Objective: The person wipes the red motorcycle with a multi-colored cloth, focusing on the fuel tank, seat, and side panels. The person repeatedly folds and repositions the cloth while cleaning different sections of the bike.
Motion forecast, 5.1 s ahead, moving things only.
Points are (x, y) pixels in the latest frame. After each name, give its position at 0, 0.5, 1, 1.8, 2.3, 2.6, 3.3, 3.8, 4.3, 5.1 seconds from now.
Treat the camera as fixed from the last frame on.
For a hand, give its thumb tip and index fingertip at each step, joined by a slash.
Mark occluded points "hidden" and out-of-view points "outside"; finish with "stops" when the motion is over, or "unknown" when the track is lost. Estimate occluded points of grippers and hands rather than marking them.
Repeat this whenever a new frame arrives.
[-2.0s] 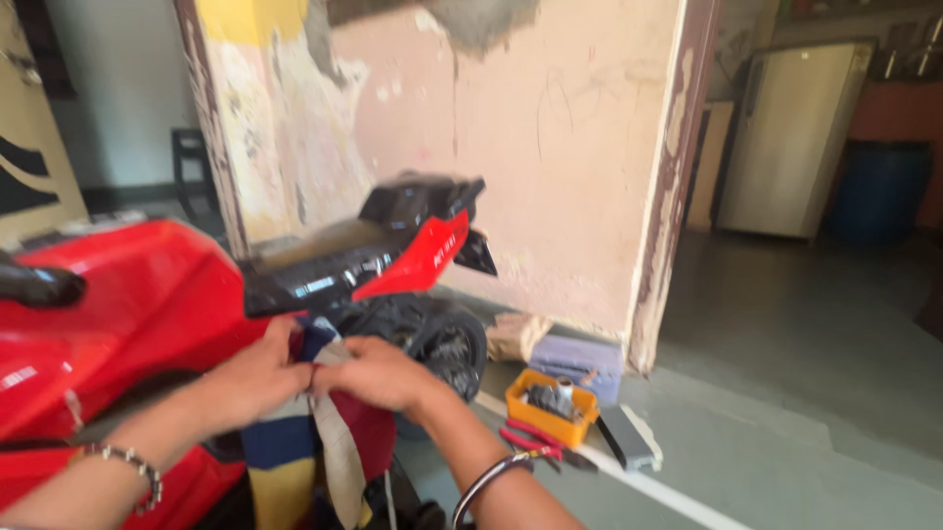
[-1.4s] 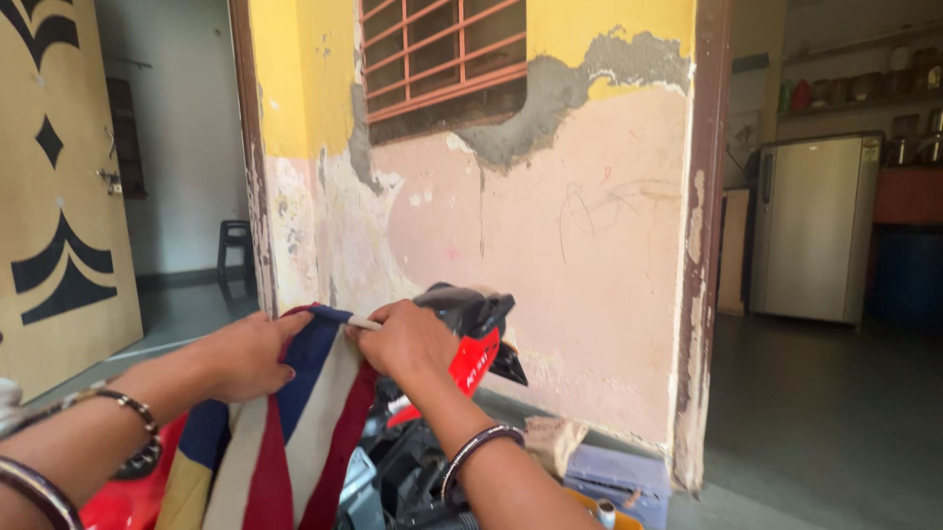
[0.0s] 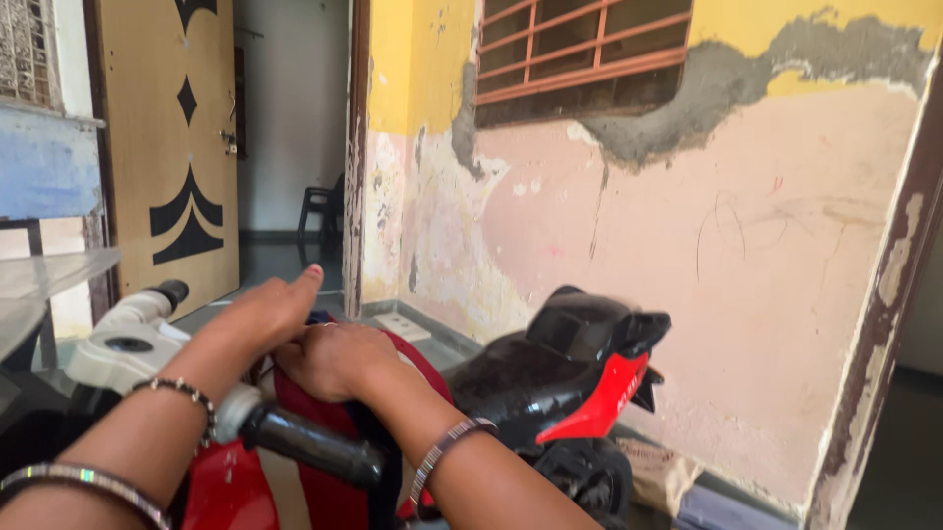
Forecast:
multi-colored striped cloth: (332, 412) (320, 411) (344, 420) (352, 384) (327, 411) (320, 408) (320, 412) (325, 424) (423, 465) (482, 429)
left hand: (315, 266)/(286, 306) (297, 268)/(261, 297) (322, 267)/(278, 294) (298, 277)/(268, 304) (323, 292)/(283, 313) (324, 287)/(281, 312) (337, 289)/(293, 303) (339, 302)/(298, 288) (465, 348)/(455, 295) (430, 394)/(409, 337)
right hand: (283, 353)/(296, 355) (252, 379)/(282, 369) (279, 374)/(296, 370) (244, 435)/(252, 402) (292, 345)/(304, 338) (295, 344)/(316, 337) (250, 373)/(266, 338) (243, 390)/(259, 361) (392, 421)/(390, 371) (489, 360)/(494, 353)

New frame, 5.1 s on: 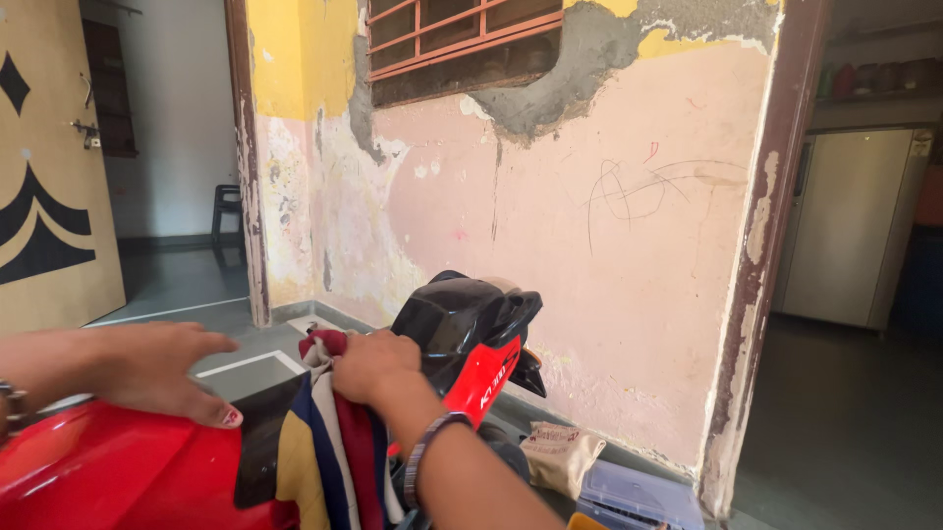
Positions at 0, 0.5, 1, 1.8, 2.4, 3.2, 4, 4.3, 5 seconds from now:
multi-colored striped cloth: (332, 442) (314, 417) (306, 419) (296, 419) (245, 434) outside outside outside outside
left hand: (230, 420)/(226, 347) (241, 420)/(206, 344) (239, 343)/(206, 337) (221, 375)/(190, 397) (205, 372)/(185, 348) outside outside outside outside
right hand: (335, 361)/(350, 351) (253, 374)/(267, 377) (215, 389)/(238, 389) (245, 368)/(280, 368) (235, 362)/(254, 356) outside outside outside outside

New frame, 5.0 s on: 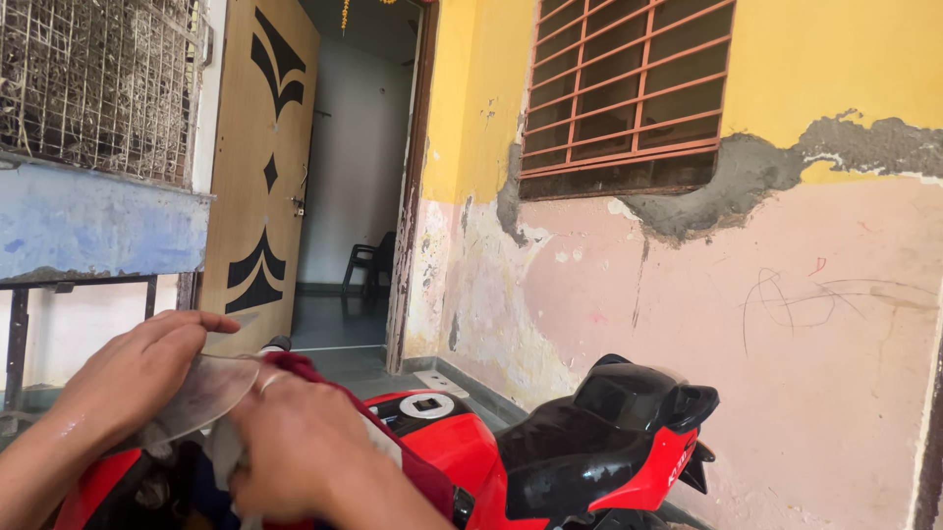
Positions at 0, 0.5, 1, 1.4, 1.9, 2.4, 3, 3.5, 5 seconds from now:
multi-colored striped cloth: (332, 427) (261, 445) (283, 498) (268, 418) (46, 420) (159, 412) (83, 411) (116, 423) outside
left hand: (194, 334)/(220, 330) (206, 337)/(227, 331) (207, 325)/(234, 319) (160, 277)/(214, 291) (11, 303)/(39, 332) (139, 364)/(136, 341) (100, 404)/(120, 397) (156, 405)/(172, 359) outside
right hand: (245, 487)/(217, 391) (232, 384)/(282, 353) (293, 417)/(260, 376) (267, 267)/(297, 212) (72, 305)/(143, 287) (136, 284)/(152, 317) (153, 304)/(184, 326) (146, 314)/(188, 341) outside

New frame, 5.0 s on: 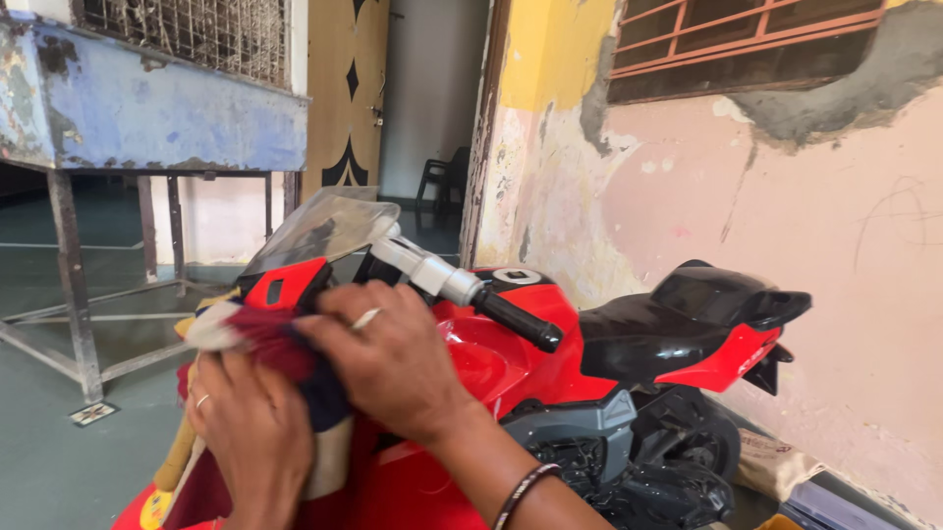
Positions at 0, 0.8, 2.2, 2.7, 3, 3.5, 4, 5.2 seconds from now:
multi-colored striped cloth: (273, 383) (467, 487) (346, 342) (405, 369) (438, 390) (456, 405) (532, 432) (590, 431)
left hand: (269, 365)/(236, 338) (491, 456)/(494, 419) (316, 373)/(352, 318) (403, 412)/(407, 348) (410, 425)/(440, 374) (421, 439)/(446, 380) (507, 473)/(528, 405) (575, 460)/(583, 405)
right hand: (331, 347)/(315, 331) (539, 437)/(526, 422) (331, 402)/(385, 299) (414, 433)/(438, 353) (462, 436)/(472, 381) (505, 435)/(505, 396) (575, 455)/(572, 433) (607, 465)/(617, 423)

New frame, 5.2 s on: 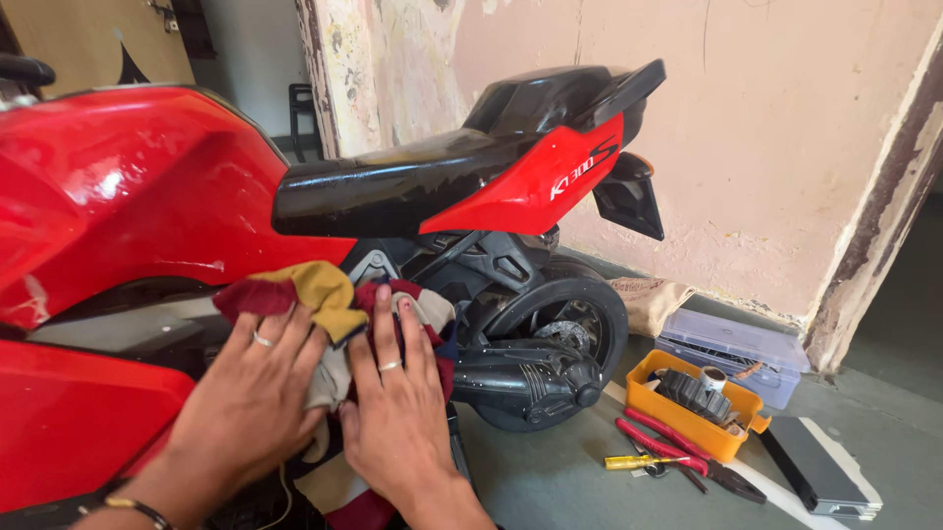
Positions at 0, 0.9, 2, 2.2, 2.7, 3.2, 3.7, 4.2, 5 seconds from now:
multi-colored striped cloth: (327, 361) (342, 504) outside outside outside outside outside outside outside
left hand: (325, 408)/(323, 323) outside/(341, 494) outside/(297, 521) outside outside/(83, 488) outside outside outside outside
right hand: (347, 408)/(358, 338) outside/(368, 529) outside/(334, 517) outside outside/(195, 501) outside outside outside outside

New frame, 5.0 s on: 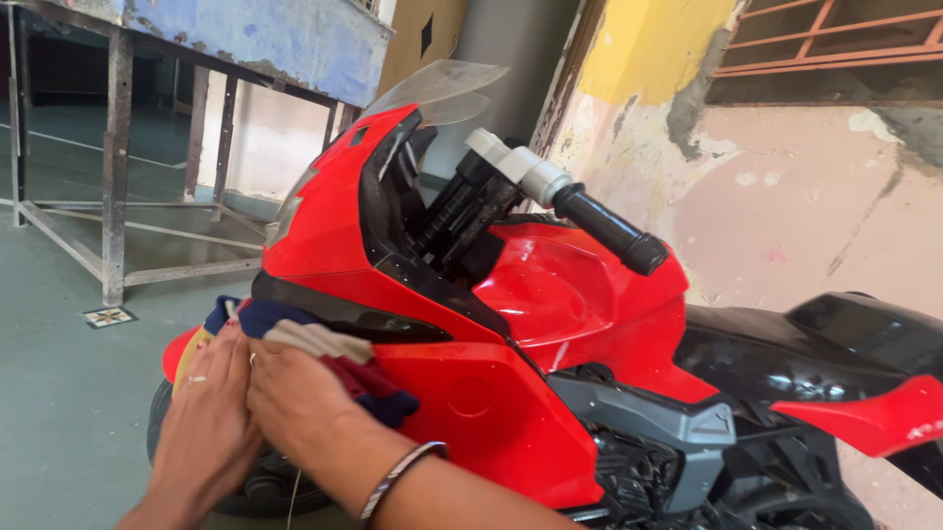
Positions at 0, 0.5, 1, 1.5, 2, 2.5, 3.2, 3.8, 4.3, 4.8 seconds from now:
multi-colored striped cloth: (302, 361) (275, 364) (279, 382) (296, 378) (442, 376) (549, 409) (586, 450) outside outside outside
left hand: (260, 389)/(245, 330) (255, 369)/(257, 305) (249, 405)/(229, 325) (341, 398)/(305, 308) (440, 398)/(464, 309) (540, 439)/(572, 371) (600, 492)/(645, 434) outside/(618, 518) outside outside
right hand: (271, 407)/(264, 377) (251, 399)/(248, 367) (282, 426)/(261, 386) (377, 437)/(329, 382) (469, 438)/(463, 370) (565, 474)/(581, 400) (604, 501)/(610, 450) outside outside outside

